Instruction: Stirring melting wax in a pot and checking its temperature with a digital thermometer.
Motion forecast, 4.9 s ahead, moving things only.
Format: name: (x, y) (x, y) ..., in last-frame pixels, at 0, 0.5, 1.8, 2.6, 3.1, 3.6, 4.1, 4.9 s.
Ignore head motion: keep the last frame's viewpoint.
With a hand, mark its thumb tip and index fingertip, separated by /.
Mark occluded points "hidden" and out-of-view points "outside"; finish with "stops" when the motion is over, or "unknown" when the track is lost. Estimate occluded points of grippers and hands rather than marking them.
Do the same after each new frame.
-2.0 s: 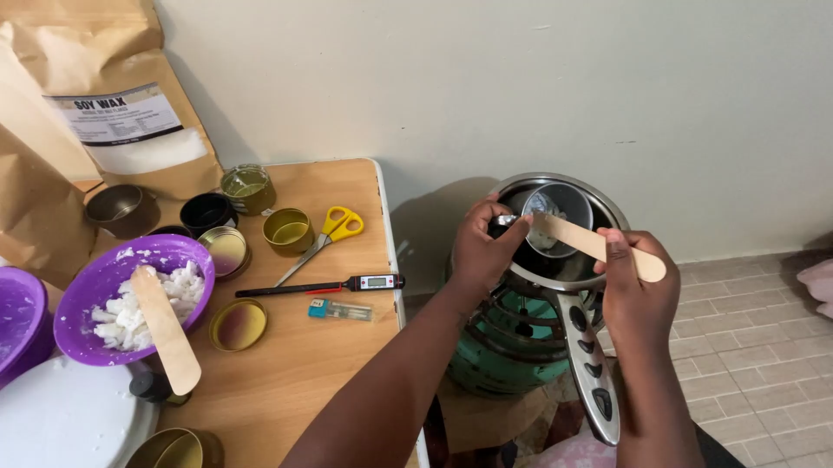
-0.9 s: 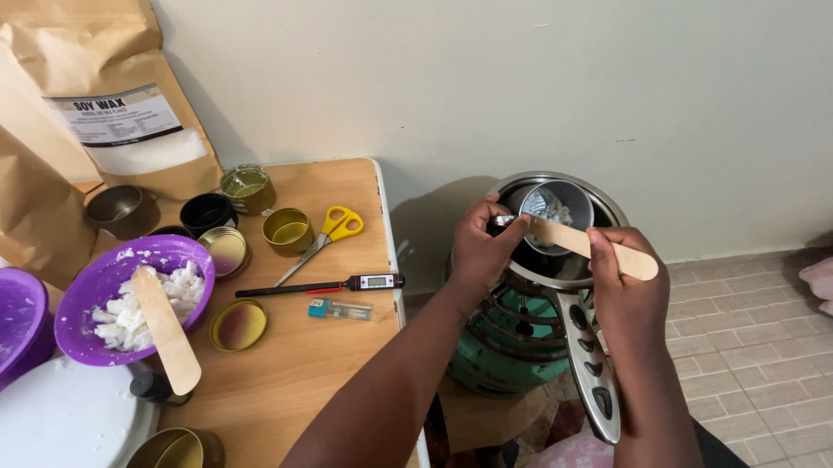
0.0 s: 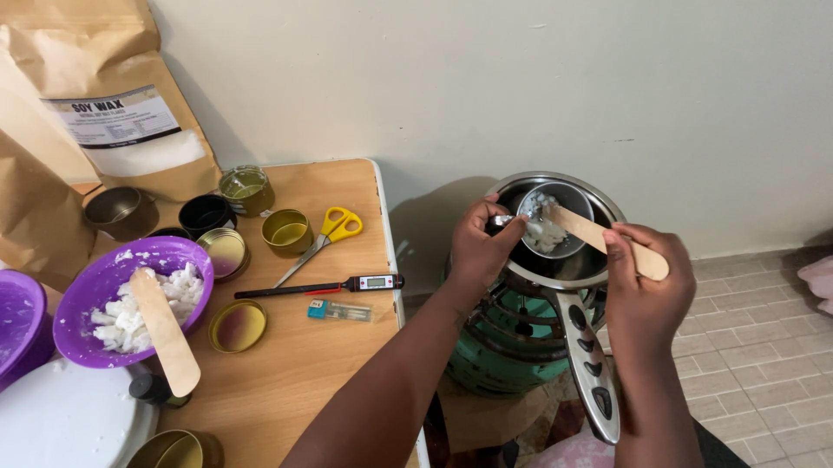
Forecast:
wooden stirring stick: (607, 242) (604, 250) (599, 245) (620, 236) (599, 244) (619, 237) (601, 245) (583, 250)
right hand: (608, 236)/(619, 228) (624, 243)/(619, 237) (606, 244)/(611, 238) (640, 238)/(641, 235) (618, 240)/(622, 229) (646, 236)/(647, 234) (622, 236)/(616, 235) (587, 239)/(575, 250)

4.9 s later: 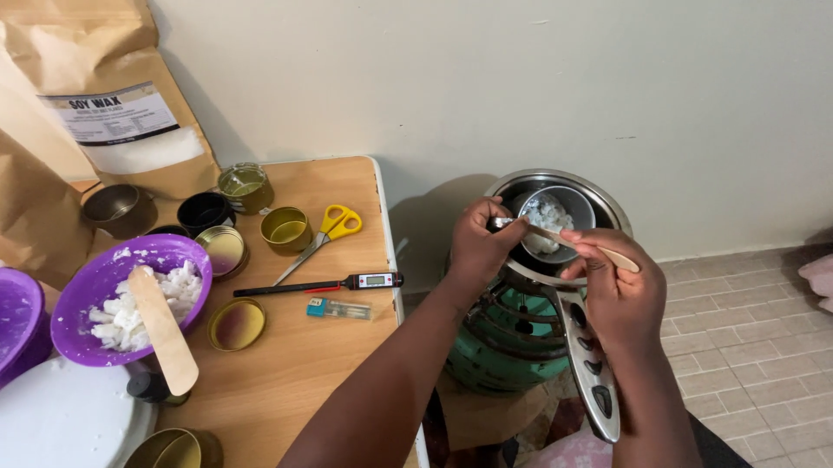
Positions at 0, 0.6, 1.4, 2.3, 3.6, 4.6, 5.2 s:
wooden stirring stick: (583, 247) (624, 253) (590, 249) (609, 260) (596, 253) (613, 247) (620, 239)
right hand: (587, 237)/(575, 248) (648, 238)/(650, 242) (594, 247)/(601, 248) (614, 244)/(618, 251) (592, 251)/(604, 246) (610, 249)/(623, 247) (652, 247)/(636, 237)

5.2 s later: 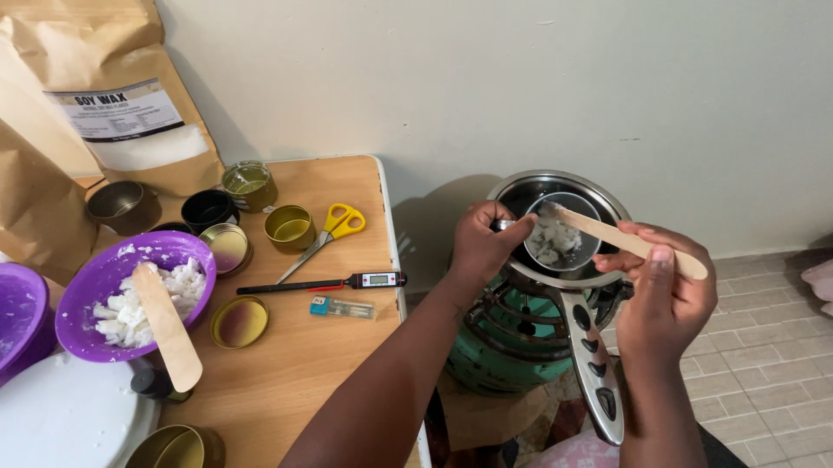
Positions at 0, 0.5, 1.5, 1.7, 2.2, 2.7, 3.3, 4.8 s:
small metal cup with handle: (562, 231) (561, 229) (554, 197) (555, 198) (553, 201) (556, 200) (557, 201) (549, 201)
wooden stirring stick: (626, 241) (608, 242) (637, 237) (630, 233) (618, 228) (602, 231) (587, 240) (587, 240)
digital probe thermometer: (367, 279) (367, 279) (367, 279) (367, 279) (367, 279) (367, 279) (367, 279) (341, 293)
black probe cover with red clip: (293, 286) (293, 286) (293, 286) (293, 286) (293, 286) (293, 286) (293, 286) (269, 297)
left hand: (532, 215)/(503, 233) (531, 216)/(504, 231) (515, 207)/(510, 203) (516, 207)/(513, 203) (513, 207)/(509, 205) (516, 206)/(510, 207) (515, 204)/(513, 204) (508, 207)/(506, 208)
right hand: (659, 248)/(643, 238) (635, 246)/(623, 238) (671, 250)/(661, 237) (658, 248)/(649, 228) (660, 232)/(676, 215) (650, 245)/(667, 228) (378, 282)/(372, 277) (325, 290)/(332, 302)

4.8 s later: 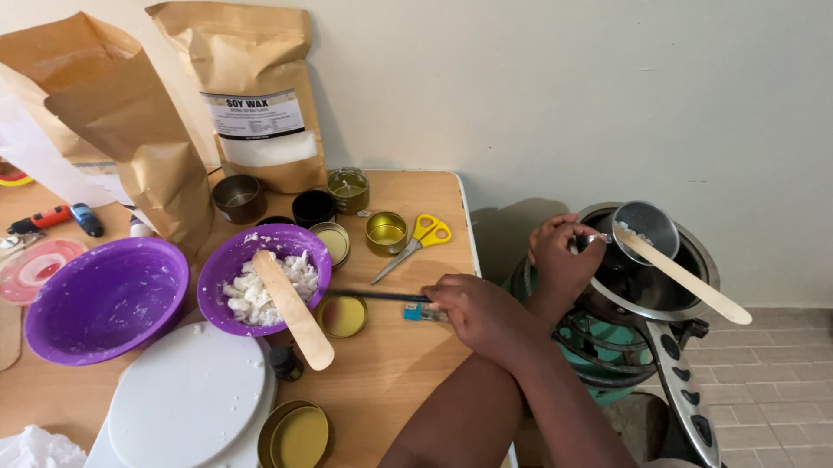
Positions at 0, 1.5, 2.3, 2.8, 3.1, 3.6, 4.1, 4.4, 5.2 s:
digital probe thermometer: (436, 299) (449, 328) (445, 338) (461, 325) (474, 299) (475, 287) (474, 289) (448, 309) (820, 300)
black probe cover with red clip: (377, 295) (368, 359) (356, 370) (349, 372) (328, 386) (330, 383) (321, 404) stops
right hand: (433, 295)/(434, 306) (425, 339)/(440, 338) (415, 348)/(404, 345) (401, 348)/(410, 354) (390, 358)/(412, 351) (382, 366)/(437, 346) (387, 370)/(437, 343) (407, 344)/(406, 347) outside

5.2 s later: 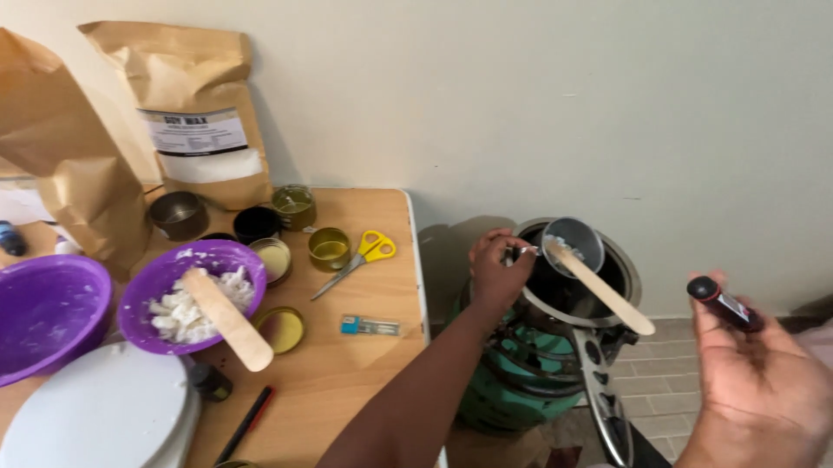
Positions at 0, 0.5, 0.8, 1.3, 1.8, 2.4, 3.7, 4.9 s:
digital probe thermometer: (724, 304) (692, 329) (753, 318) (772, 295) (775, 280) (726, 308) (655, 288) (648, 289)
right hand: (753, 327)/(743, 297) (708, 316)/(728, 314) (796, 311)/(778, 283) (781, 281)/(794, 294) (767, 300)/(804, 317) (774, 307)/(792, 288) (685, 288)/(703, 267) (670, 286)/(692, 268)

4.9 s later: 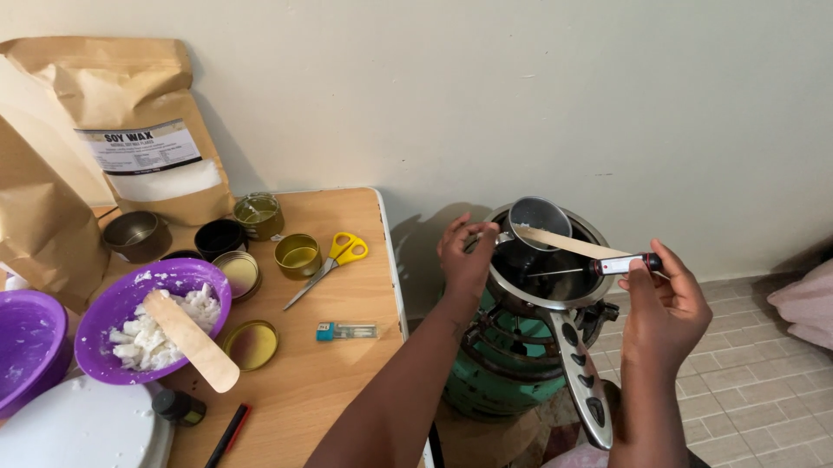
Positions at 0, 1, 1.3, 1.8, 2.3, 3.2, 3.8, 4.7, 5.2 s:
small metal cup with handle: (538, 231) (546, 234) (546, 234) (536, 232) (544, 236) (541, 233) (542, 234) (553, 237) (551, 237)
left hand: (492, 228)/(492, 231) (515, 256)/(515, 253) (527, 263)/(518, 264) (519, 255)/(507, 254) (514, 237)/(506, 240) (509, 235)/(502, 238) (506, 235)/(501, 240) (539, 216)/(517, 215) (519, 223)/(507, 233)
right hand: (636, 261)/(656, 241) (643, 263)/(664, 244) (643, 264)/(665, 245) (645, 263)/(667, 245) (646, 264)/(666, 244) (654, 265)/(676, 247) (649, 265)/(672, 248) (641, 265)/(667, 247) (647, 265)/(674, 247)

